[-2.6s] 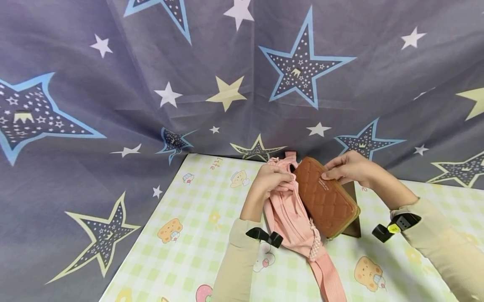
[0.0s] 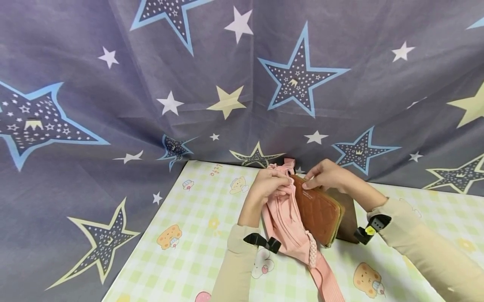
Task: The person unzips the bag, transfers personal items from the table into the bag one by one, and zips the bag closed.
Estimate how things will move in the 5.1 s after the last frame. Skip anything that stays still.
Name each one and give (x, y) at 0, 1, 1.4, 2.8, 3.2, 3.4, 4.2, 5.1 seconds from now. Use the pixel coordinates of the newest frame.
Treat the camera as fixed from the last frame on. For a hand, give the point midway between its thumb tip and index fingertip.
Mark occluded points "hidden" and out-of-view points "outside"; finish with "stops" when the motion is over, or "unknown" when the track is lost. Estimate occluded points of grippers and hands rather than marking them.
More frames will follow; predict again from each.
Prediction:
tan quilted zip wallet: (318, 210) (322, 205) (317, 208) (311, 200) (310, 201) (309, 198) stops
right hand: (298, 185) (320, 185) (308, 189) (302, 183) (304, 187) (303, 184) stops

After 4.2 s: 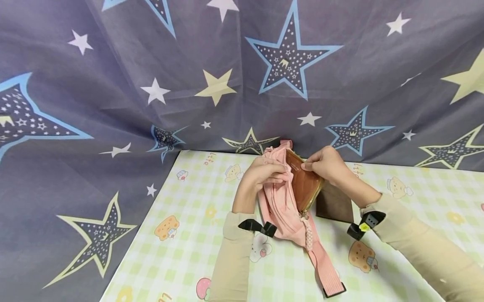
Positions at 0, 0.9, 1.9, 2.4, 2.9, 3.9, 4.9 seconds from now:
right hand: (297, 166) (294, 169) (291, 180) (289, 187) (288, 186) (286, 181) (290, 180)

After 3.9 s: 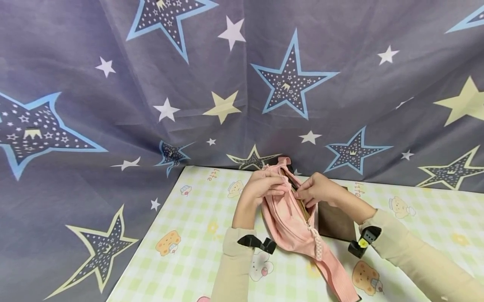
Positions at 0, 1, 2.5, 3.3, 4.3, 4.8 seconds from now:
right hand: (288, 196) (292, 195) (293, 195) (294, 197) (297, 187) (321, 177)

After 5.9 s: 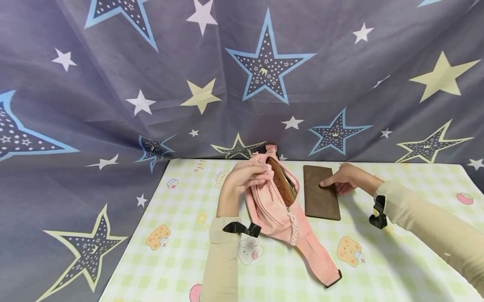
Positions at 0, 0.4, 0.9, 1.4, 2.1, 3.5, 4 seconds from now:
dark brown flat wallet: (321, 192) (321, 193) (321, 192) (321, 193) (317, 193) (313, 189) (317, 177)
right hand: (320, 183) (320, 184) (320, 184) (319, 184) (318, 186) (317, 179) (323, 168)

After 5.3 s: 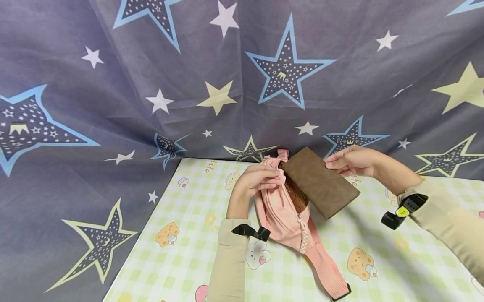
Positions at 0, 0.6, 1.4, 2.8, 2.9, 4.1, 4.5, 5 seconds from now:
dark brown flat wallet: (320, 182) (316, 185) (313, 188) (311, 194) (311, 194) (305, 193) stops
right hand: (319, 166) (310, 167) (307, 169) (309, 181) (309, 181) (298, 177) (303, 179) (300, 176)

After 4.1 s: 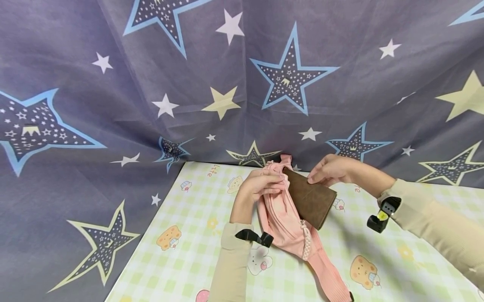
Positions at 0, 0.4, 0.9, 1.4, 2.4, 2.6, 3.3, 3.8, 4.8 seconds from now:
dark brown flat wallet: (308, 198) (309, 198) (306, 196) (306, 194) (301, 190) stops
right hand: (301, 182) (305, 184) (303, 181) (300, 181) (300, 180) (298, 179) (296, 176) (296, 181) (294, 189)

